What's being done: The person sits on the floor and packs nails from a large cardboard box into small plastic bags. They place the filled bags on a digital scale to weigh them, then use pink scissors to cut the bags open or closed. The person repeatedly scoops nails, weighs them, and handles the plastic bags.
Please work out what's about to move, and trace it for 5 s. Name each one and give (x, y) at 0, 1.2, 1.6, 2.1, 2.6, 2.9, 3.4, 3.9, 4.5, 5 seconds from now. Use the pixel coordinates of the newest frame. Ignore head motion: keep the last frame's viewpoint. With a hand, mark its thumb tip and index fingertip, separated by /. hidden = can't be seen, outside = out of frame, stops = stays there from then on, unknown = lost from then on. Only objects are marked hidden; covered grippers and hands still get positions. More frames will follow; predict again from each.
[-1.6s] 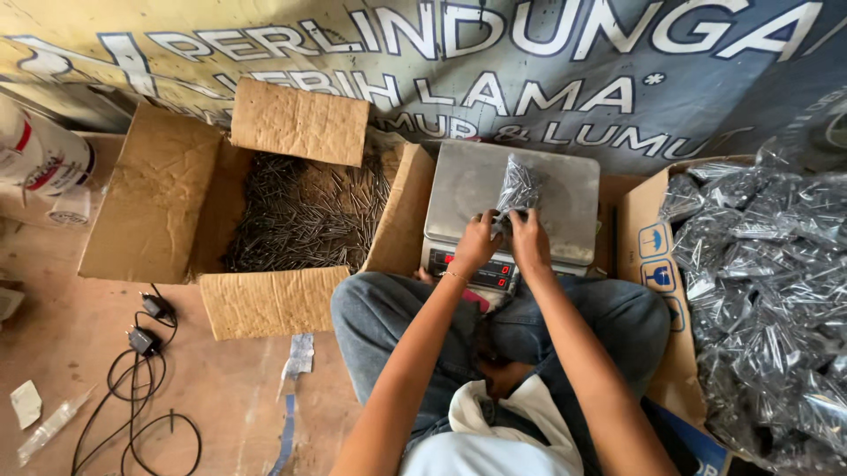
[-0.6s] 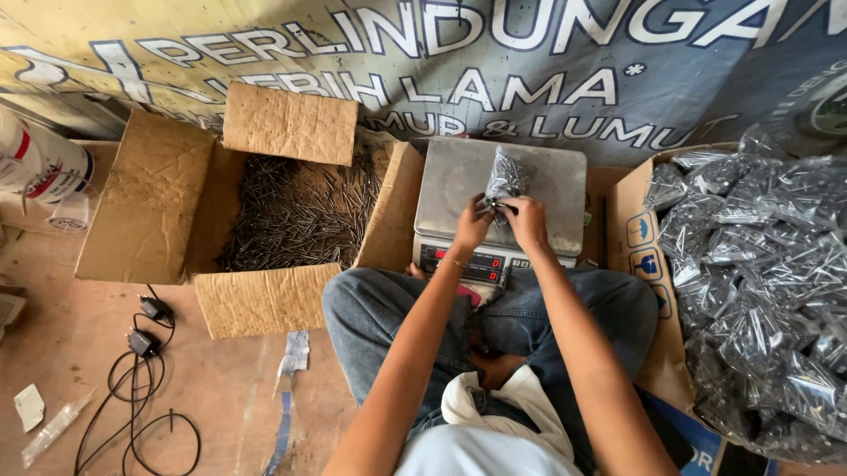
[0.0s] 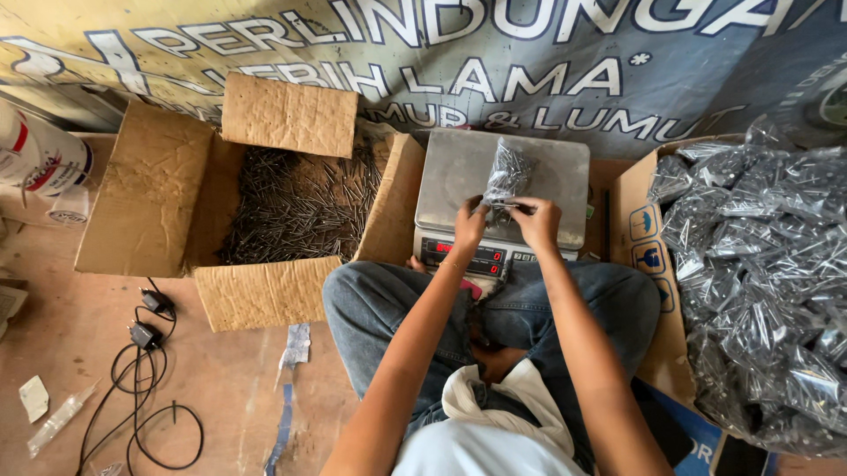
small bunch of loose nails: hidden (519, 202) (476, 193) (262, 196) hidden hidden hidden hidden hidden hidden
left hand: (494, 201)/(485, 193) (480, 175)/(488, 170) (458, 165)/(479, 160) (257, 181)/(218, 176) (441, 196)/(429, 174) (488, 229)/(487, 185) (479, 227)/(476, 187) (481, 221)/(477, 190) (484, 218)/(479, 189) (480, 214)/(476, 187)
right hand: (503, 211)/(504, 202) (503, 203)/(511, 192) (467, 195)/(474, 183) (239, 209)/(233, 177) (452, 228)/(458, 214) (483, 243)/(483, 231) (486, 231)/(481, 223) (502, 221)/(510, 209) (506, 218)/(510, 210) (488, 225)/(496, 214)

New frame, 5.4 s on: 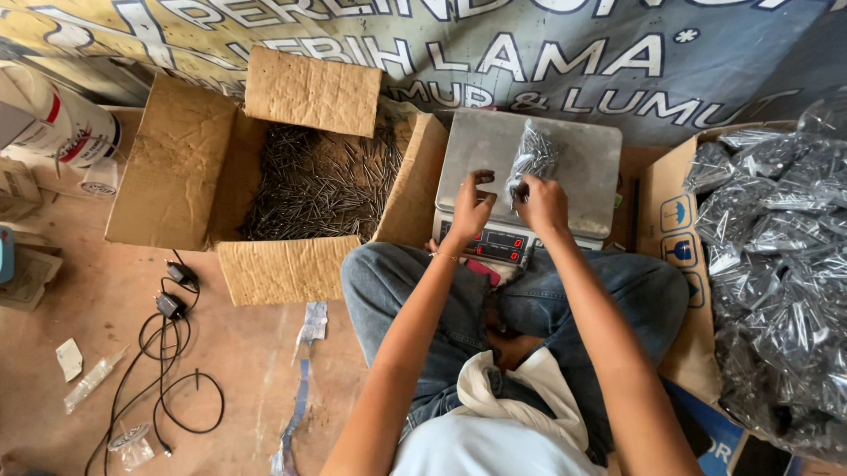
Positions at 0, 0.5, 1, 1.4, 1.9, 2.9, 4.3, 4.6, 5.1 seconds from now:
small clear plastic bag of nails: (533, 159) (533, 159) (533, 159) (533, 159) (533, 159) (533, 159) (559, 130) (544, 164) (539, 149)
left hand: (500, 193)/(497, 165) (501, 195)/(498, 168) (501, 196)/(499, 170) (503, 195)/(499, 167) (501, 194)/(497, 167) (479, 211)/(469, 193) (549, 114)/(542, 108) (546, 134)/(537, 129) (542, 132)/(549, 110)
right hand: (514, 203)/(518, 194) (527, 199)/(532, 193) (517, 203)/(524, 195) (503, 212)/(510, 208) (519, 215)/(525, 214) (485, 225)/(489, 220) (573, 116)/(570, 117) (563, 141)/(569, 152) (565, 145)/(562, 127)

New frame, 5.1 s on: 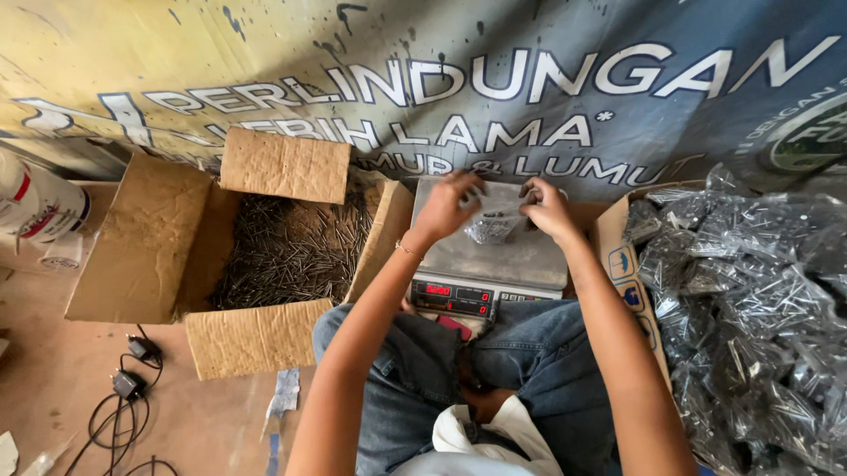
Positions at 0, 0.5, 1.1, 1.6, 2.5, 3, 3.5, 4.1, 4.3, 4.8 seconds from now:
small clear plastic bag of nails: (494, 219) (493, 224) (491, 225) (489, 228) (495, 229) (495, 233) stops
left hand: (494, 207)/(498, 188) (494, 217)/(485, 217) (498, 225)/(493, 223) (485, 222)/(483, 211) (492, 216)/(488, 210) (488, 227)/(487, 221) (495, 223)/(491, 213) (495, 228)/(491, 221) (494, 223)/(491, 222) (497, 236)/(492, 222)
right hand: (517, 215)/(513, 199) (516, 227)/(515, 219) (512, 227)/(511, 215) (509, 230)/(515, 215) (524, 217)/(517, 217) (521, 217)/(520, 218) (518, 218)/(518, 217) (512, 224)/(516, 225) (513, 223)/(515, 216) (513, 229)/(517, 226)

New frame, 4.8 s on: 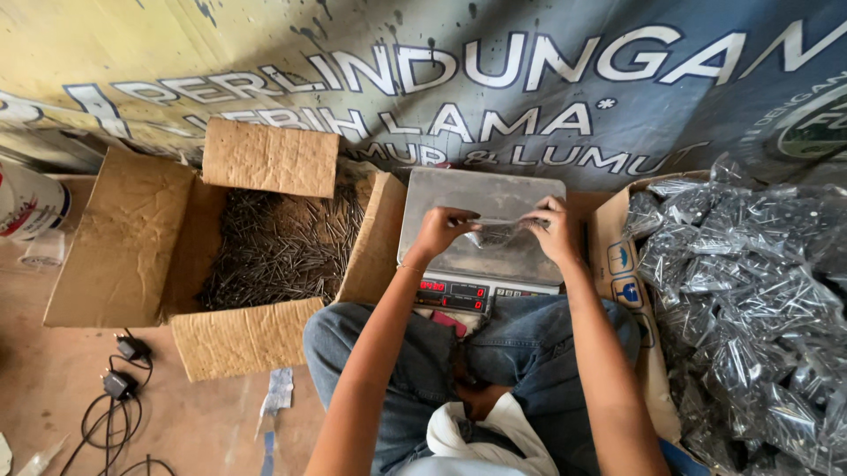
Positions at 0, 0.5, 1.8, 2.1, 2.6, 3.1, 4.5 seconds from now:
small clear plastic bag of nails: (494, 233) (492, 231) (492, 236) (490, 234) (484, 233) (476, 234) (492, 231)
pink stapler: (449, 324) (449, 324) (534, 218) (515, 198) (504, 203) (496, 202) (532, 223)
right hand: (509, 222)/(514, 219) (492, 251)/(505, 253) (520, 220)/(540, 206) (500, 211)/(528, 198) (497, 204)/(519, 198) (494, 191)/(507, 191) (520, 238)/(516, 222)

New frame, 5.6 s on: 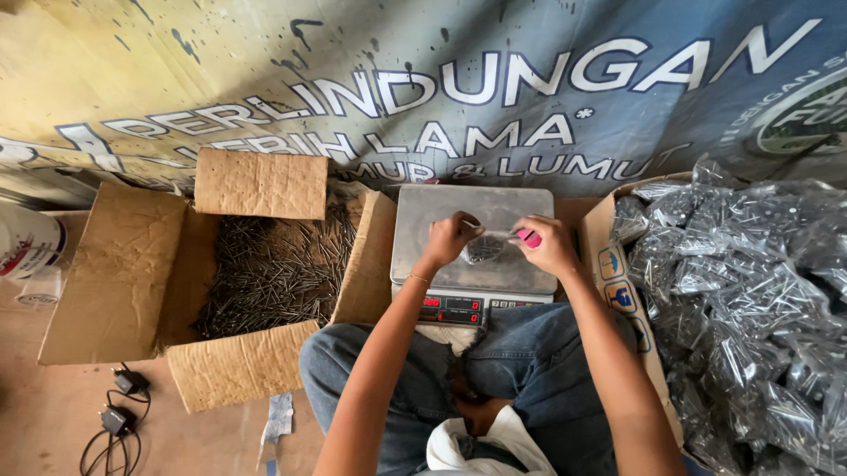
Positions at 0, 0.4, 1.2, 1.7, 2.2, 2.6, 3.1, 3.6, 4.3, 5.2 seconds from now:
small clear plastic bag of nails: (486, 247) (488, 249) (488, 246) (491, 246) (482, 249) (480, 251) (480, 250) (482, 248) (478, 245) (565, 278)
pink stapler: (528, 238) (530, 236) (516, 215) (515, 224) (513, 220) (515, 222) (482, 286) (454, 338) (454, 338) hidden
left hand: (490, 235)/(483, 227) (490, 235)/(492, 228) (504, 244)/(499, 238) (505, 240)/(500, 235) (500, 247)/(493, 234) (485, 246)/(481, 237) (479, 240)/(479, 231) (489, 266)/(469, 250) (460, 245)/(449, 246) (559, 296)/(552, 272)
right hand: (509, 247)/(509, 238) (513, 247)/(510, 241) (497, 206)/(505, 194) (498, 222)/(506, 204) (515, 194)/(513, 199) (519, 196)/(531, 189) (445, 368)/(422, 345) (479, 268)/(502, 240) (505, 241)/(508, 247) (538, 298)/(571, 272)

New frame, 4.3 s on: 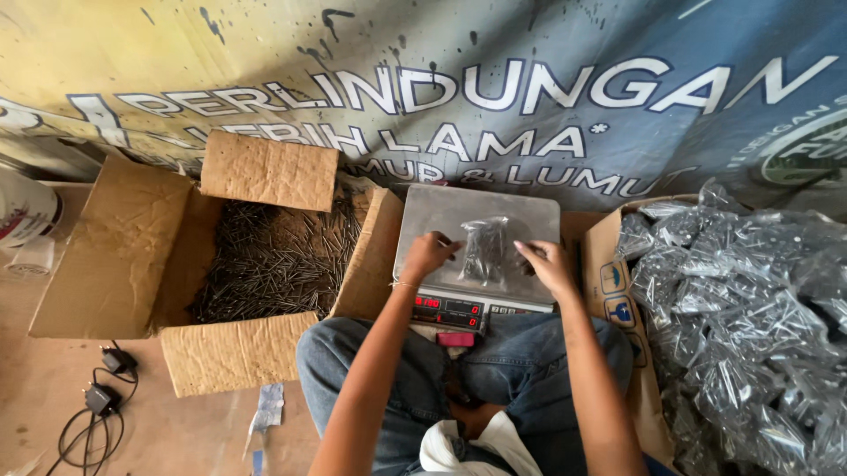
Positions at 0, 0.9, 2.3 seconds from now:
small clear plastic bag of nails: (484, 250) (569, 289) outside
left hand: (468, 248)/(455, 249) (563, 306)/(557, 281) outside
right hand: (512, 247)/(514, 254) (541, 306)/(574, 284) outside

